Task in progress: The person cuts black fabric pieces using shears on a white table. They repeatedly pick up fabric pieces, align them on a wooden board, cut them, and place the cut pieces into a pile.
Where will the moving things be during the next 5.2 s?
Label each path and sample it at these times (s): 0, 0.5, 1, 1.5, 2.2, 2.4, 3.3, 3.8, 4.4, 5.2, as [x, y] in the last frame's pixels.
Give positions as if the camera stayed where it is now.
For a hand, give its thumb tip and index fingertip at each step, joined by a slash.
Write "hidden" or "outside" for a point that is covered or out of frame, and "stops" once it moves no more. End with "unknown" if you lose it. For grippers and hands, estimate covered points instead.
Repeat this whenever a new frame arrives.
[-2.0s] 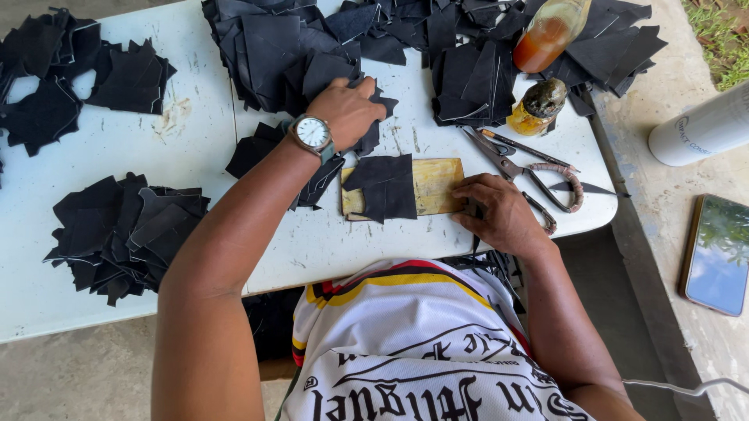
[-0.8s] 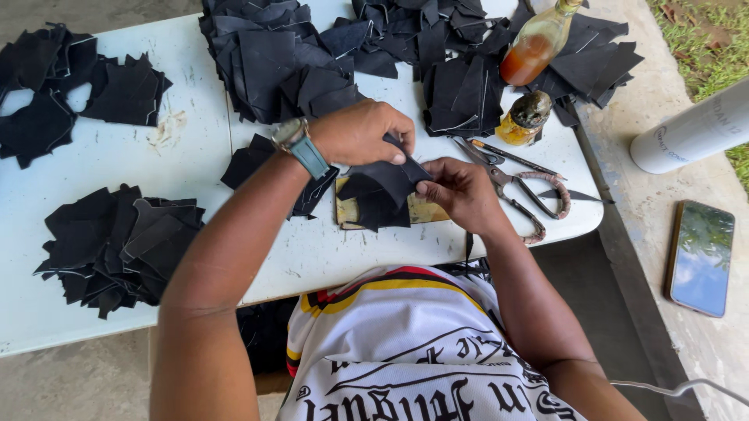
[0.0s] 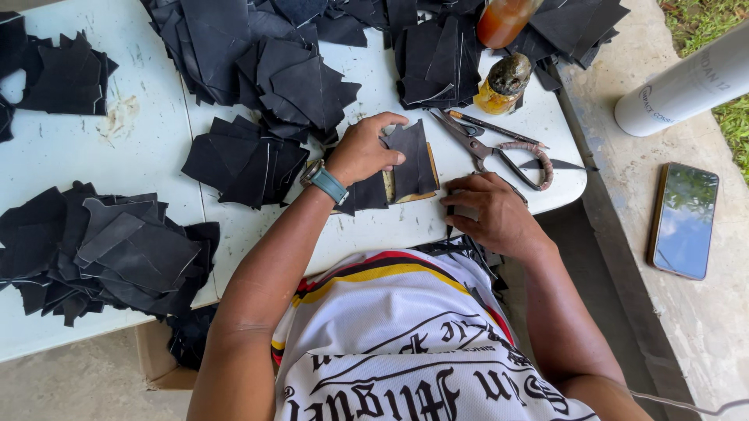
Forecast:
notched black fabric piece: [366, 193] [366, 193] [366, 193] [366, 193] [366, 193] [366, 193] [366, 193] [366, 193] [363, 179] [377, 179]
left hand: [401, 160]/[408, 123] [411, 164]/[413, 126] [410, 164]/[413, 126] [407, 164]/[412, 125] [409, 166]/[413, 127] [406, 165]/[412, 123] [409, 170]/[414, 130] [364, 153]/[357, 117] [364, 152]/[366, 140] [375, 156]/[373, 145]
right hand: [449, 220]/[445, 203] [446, 191]/[442, 182] [436, 173]/[434, 164] [456, 194]/[452, 181] [435, 171]/[438, 161] [452, 207]/[448, 173] [423, 183]/[424, 158] [414, 189]/[409, 157] [412, 191]/[406, 158] [410, 194]/[407, 160]

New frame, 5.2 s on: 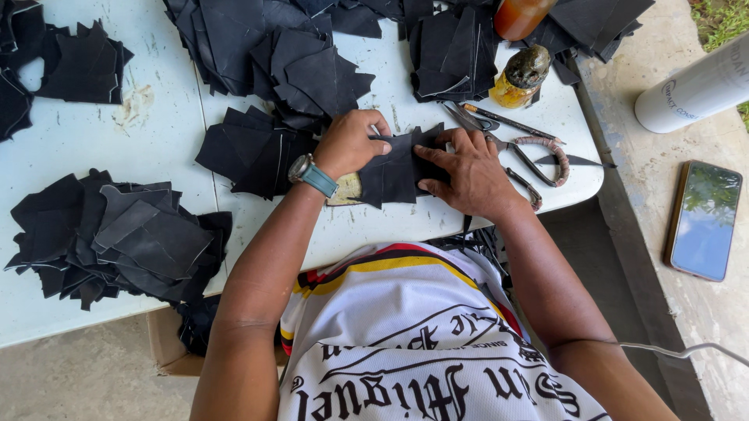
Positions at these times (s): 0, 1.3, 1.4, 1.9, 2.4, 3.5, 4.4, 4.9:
pencil: [510, 123] [510, 123] [510, 123] [510, 123] [510, 123] [504, 124] [467, 113] [430, 106]
left hand: [386, 147]/[384, 136] [355, 160]/[352, 142] [354, 189]/[348, 168] [357, 204]/[356, 195] [356, 205]/[358, 197] [400, 192]/[397, 167] [404, 189]/[400, 159] [405, 191]/[401, 160]
right hand: [421, 186]/[419, 152] [423, 186]/[411, 161] [424, 185]/[410, 161] [421, 185]/[409, 151] [421, 184]/[410, 158] [533, 136]/[522, 119] [460, 129]/[472, 120] [416, 134]/[421, 119]

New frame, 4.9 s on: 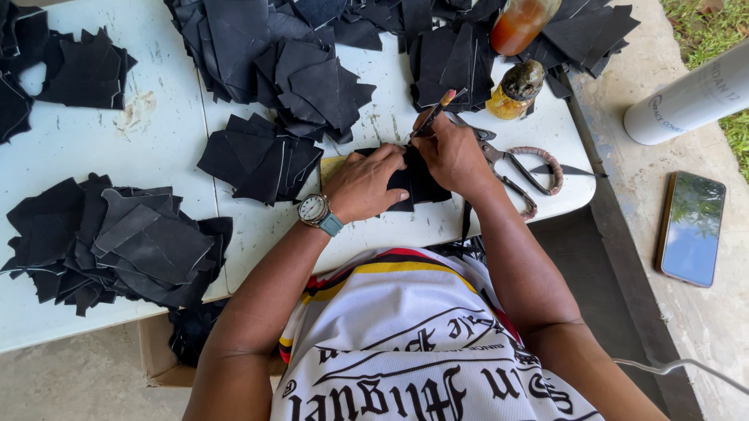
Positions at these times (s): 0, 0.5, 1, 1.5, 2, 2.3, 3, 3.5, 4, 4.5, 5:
oblong black fabric piece: [426, 178] [426, 178] [426, 178] [426, 178] [426, 178] [426, 178] [426, 178] [442, 176] [447, 86] [528, 104] outside
pencil: [431, 117] [429, 121] [444, 124] [435, 161] [436, 160] [522, 124] [546, 141] [563, 144] stops
shears with wrapped handles: [499, 157] [499, 157] [499, 157] [499, 157] [499, 157] [499, 157] [499, 157] [503, 162] [558, 136] [531, 119] [476, 148]
left hand: [405, 200]/[402, 169] [405, 198]/[401, 168] [404, 197]/[400, 167] [405, 195]/[401, 164] [406, 197]/[403, 164] [387, 200]/[393, 175] [404, 159]/[404, 123] [421, 156]/[419, 140] [413, 125]/[399, 120] [455, 152]/[472, 119] [473, 74]/[482, 25]
right hand: [417, 144]/[421, 130] [418, 145]/[423, 131] [422, 161]/[429, 147] [423, 188]/[425, 170] [423, 193]/[429, 174] [512, 171]/[517, 155] [551, 164]/[560, 140] [529, 199]/[525, 164] [487, 165]/[499, 160] [464, 167]/[481, 153] [440, 175]/[448, 177]

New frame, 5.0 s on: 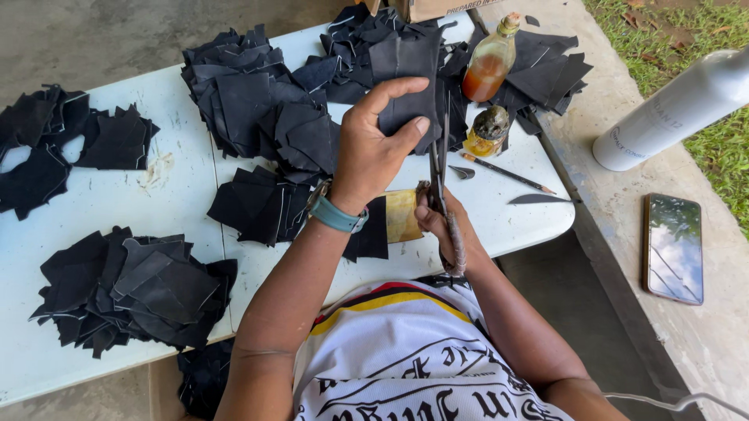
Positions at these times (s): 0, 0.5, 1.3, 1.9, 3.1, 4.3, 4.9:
notched black fabric piece: [370, 234] [370, 234] [370, 234] [370, 234] [370, 234] [370, 234] [340, 230]
oblong black fabric piece: [406, 80] [410, 85] [426, 121] [418, 128] [429, 150] [379, 224] [381, 222]
shears with wrapped handles: [439, 181] [438, 174] [448, 170] [446, 173] [453, 174] [474, 198] [474, 198]
left hand: [422, 121]/[423, 83] [427, 122]/[422, 85] [435, 144]/[436, 106] [433, 150]/[433, 115] [441, 168]/[444, 133] [350, 232]/[327, 195] [348, 225]/[339, 196]
right hand: [415, 208]/[424, 209] [415, 195]/[420, 206] [424, 193]/[425, 193] [426, 195]/[423, 198] [428, 197]/[429, 204] [414, 118]/[414, 99] [418, 111]/[410, 99]

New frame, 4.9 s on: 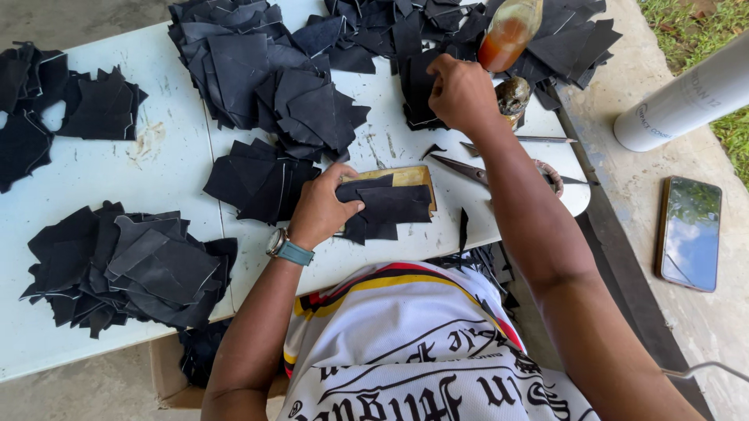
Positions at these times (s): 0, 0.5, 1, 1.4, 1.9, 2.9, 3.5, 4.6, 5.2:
notched black fabric piece: [369, 216] [381, 225] [399, 175] [391, 168] [409, 78] [415, 82] stops
oblong black fabric piece: [396, 203] [394, 205] [405, 164] [400, 161] [424, 73] hidden hidden hidden hidden
wide angular black fabric piece: hidden hidden hidden hidden [256, 176] [241, 186] [255, 190] [352, 204] [362, 192]
tapered black fabric piece: hidden hidden hidden hidden [307, 107] [324, 120] [345, 110] [428, 242] [418, 208]
left hand: [362, 206]/[353, 175] [363, 201]/[355, 185] [388, 167]/[378, 154] [377, 158]/[365, 141] [380, 173]/[375, 163] [251, 201]/[217, 181] [239, 163]/[232, 152] [345, 178]/[340, 164] [372, 198]/[352, 158]
right hand: [441, 86]/[433, 73] [415, 212]/[411, 189] [435, 166]/[410, 168] [410, 167]/[410, 155] [430, 81]/[446, 65] [345, 148]/[364, 120] [361, 142]/[364, 134] [464, 230]/[449, 232] [433, 181]/[418, 148]

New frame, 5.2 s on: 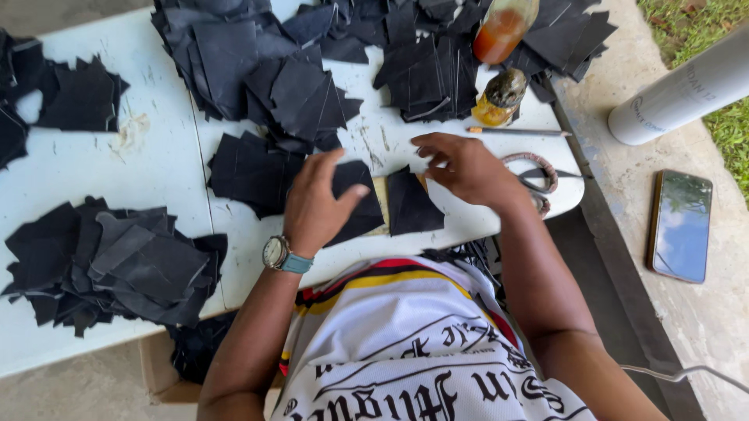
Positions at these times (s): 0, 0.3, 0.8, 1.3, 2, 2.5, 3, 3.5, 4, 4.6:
left hand: [365, 194]/[345, 152] [400, 240]/[405, 183] [393, 243]/[399, 182] [414, 235]/[405, 170] [406, 233]/[405, 180] [350, 228]/[335, 186] [362, 245]/[353, 199] [251, 182]/[285, 153] [357, 243]/[355, 213] [321, 204]/[336, 174]
right hand: [427, 176]/[412, 142] [460, 197]/[446, 161] [460, 202]/[443, 158] [466, 196]/[445, 153] [433, 226]/[435, 169] [416, 222]/[414, 189] [414, 225]/[412, 194] [417, 222]/[418, 169] [416, 224]/[411, 186] [411, 217]/[411, 188]

